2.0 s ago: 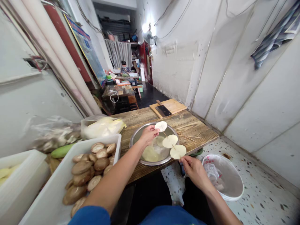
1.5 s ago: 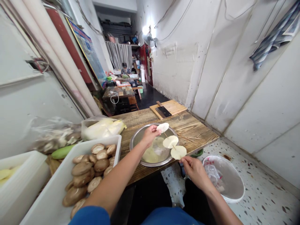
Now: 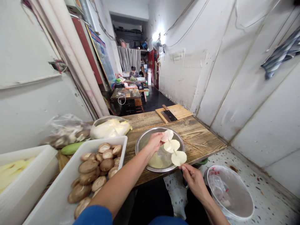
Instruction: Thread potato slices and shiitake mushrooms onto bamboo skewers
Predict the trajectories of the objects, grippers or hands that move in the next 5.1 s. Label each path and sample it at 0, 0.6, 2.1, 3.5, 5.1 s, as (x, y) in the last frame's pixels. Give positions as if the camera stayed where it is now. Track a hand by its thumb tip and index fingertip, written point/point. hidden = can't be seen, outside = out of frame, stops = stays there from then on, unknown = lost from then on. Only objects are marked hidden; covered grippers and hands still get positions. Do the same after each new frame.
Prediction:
bamboo skewer with potato slices: (176, 154) (176, 155) (177, 151) (172, 148) hidden
round potato slice: (167, 136) (167, 136) (172, 132) (164, 127) hidden
left hand: (165, 133)/(165, 133) (165, 133)/(164, 134) (169, 131)/(174, 130) (168, 134)/(170, 134) (83, 144)/(81, 145)
right hand: (183, 166)/(179, 171) (182, 168)/(180, 174) (183, 166)/(178, 168) (175, 161)/(173, 167) (191, 144)/(192, 147)

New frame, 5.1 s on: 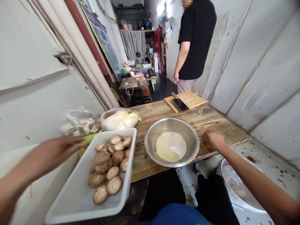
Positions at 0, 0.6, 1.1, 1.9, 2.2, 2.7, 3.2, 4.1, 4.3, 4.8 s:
bamboo skewer: hidden (209, 135) (201, 155) (196, 159) (205, 166) (220, 164) (204, 170) (207, 175) (203, 174) (199, 162)
large potato slice: hidden hidden (172, 126) (176, 125) (175, 126) (173, 128) (178, 127) (183, 130) (187, 132) (185, 133)
left hand: (91, 139)/(91, 139) (163, 153)/(168, 150) (172, 126)/(171, 124) (175, 128)/(172, 127) (175, 129)/(169, 126) (177, 129)/(172, 127) (181, 128)/(177, 125) (185, 133)/(183, 132) (187, 135)/(186, 131) (183, 129)/(181, 128)
right hand: (206, 136)/(207, 139) (215, 127)/(213, 127) (203, 158)/(196, 156) (197, 162)/(188, 159) (203, 160)/(198, 148) (215, 158)/(216, 168) (198, 161)/(190, 154) (196, 154)/(187, 149) (194, 151)/(189, 156) (195, 154)/(188, 155)

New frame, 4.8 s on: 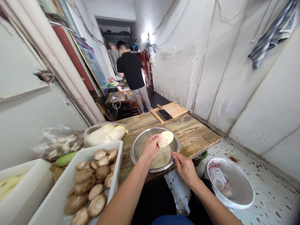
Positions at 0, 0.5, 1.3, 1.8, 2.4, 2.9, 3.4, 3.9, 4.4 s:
bamboo skewer: (179, 162) (173, 155) (169, 159) (173, 135) (176, 139) (174, 150) (171, 153) stops
large potato slice: (165, 138) (169, 141) (160, 137) (176, 140) (180, 146) (178, 154) (174, 157) stops
oval potato slice: hidden hidden hidden hidden hidden (162, 143) (159, 131) stops
left hand: (163, 134)/(162, 135) (166, 137)/(165, 137) (154, 128)/(161, 128) (165, 129)/(168, 129) (163, 146)/(159, 140) (164, 144)/(161, 140) (159, 133)/(158, 133) stops
right hand: (174, 156)/(170, 158) (172, 152)/(169, 154) (172, 165)/(169, 170) (177, 149)/(174, 152) (182, 154)/(179, 157) (180, 162)/(178, 167) (178, 164)/(175, 170) stops

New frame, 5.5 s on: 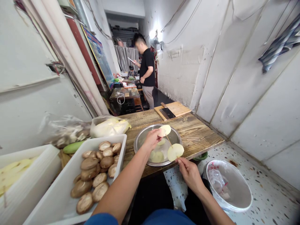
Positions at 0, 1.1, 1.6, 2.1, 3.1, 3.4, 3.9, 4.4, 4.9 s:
bamboo skewer: (173, 149) (174, 151) (173, 150) (174, 144) (182, 143) (176, 150) (177, 151) (180, 148) (177, 148)
large potato slice: (175, 152) (176, 154) (175, 152) (174, 146) (183, 147) (178, 153) (178, 155) (183, 153) (181, 154)
oval potato slice: (165, 131) (164, 132) (164, 132) (170, 135) (179, 135) (172, 142) (172, 144) (177, 143) (175, 144)
left hand: (162, 129)/(161, 130) (162, 130)/(161, 131) (161, 130)/(161, 130) (168, 132)/(168, 132) unknown
right hand: (179, 160)/(175, 164) (179, 163)/(174, 162) (178, 160)/(174, 163) (176, 153)/(174, 159) (186, 155)/(182, 158) (181, 160)/(179, 166) (183, 162)/(180, 168) (186, 161)/(184, 166) (185, 161)/(183, 167)

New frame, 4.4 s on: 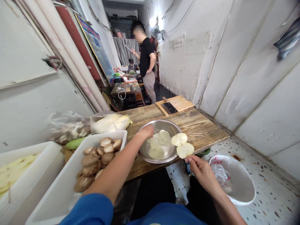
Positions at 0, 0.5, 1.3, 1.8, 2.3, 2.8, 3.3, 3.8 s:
bamboo skewer: (182, 145) (179, 145) (176, 151) (176, 150) (176, 149) (175, 149) stops
large potato slice: (185, 150) (183, 151) (179, 155) (179, 154) (179, 153) (177, 152) stops
oval potato slice: (179, 139) (177, 140) (172, 144) (172, 144) (172, 143) (171, 142) stops
left hand: (153, 137)/(156, 136) (154, 140)/(155, 137) (162, 126)/(160, 125) (164, 128)/(162, 125) (163, 128)/(163, 129) (163, 129)/(163, 131) (165, 128)/(164, 129) (161, 125)/(161, 126)
right hand: (189, 158)/(186, 164) (187, 158)/(185, 164) (183, 162)/(181, 169) (184, 161)/(180, 167) (184, 160)/(181, 167) (182, 159)/(178, 164) (180, 158)/(177, 162) (180, 159)/(176, 162)

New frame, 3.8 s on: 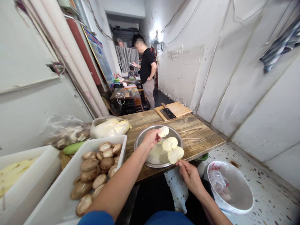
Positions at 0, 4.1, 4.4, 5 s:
bamboo skewer: hidden hidden (187, 139) (182, 123)
left hand: (161, 130)/(161, 131) (157, 156)/(158, 148) (152, 153)/(154, 147) (161, 135)/(160, 132)
right hand: (179, 163)/(175, 166) (193, 141)/(193, 143) (186, 140)/(186, 140) (189, 132)/(188, 132)

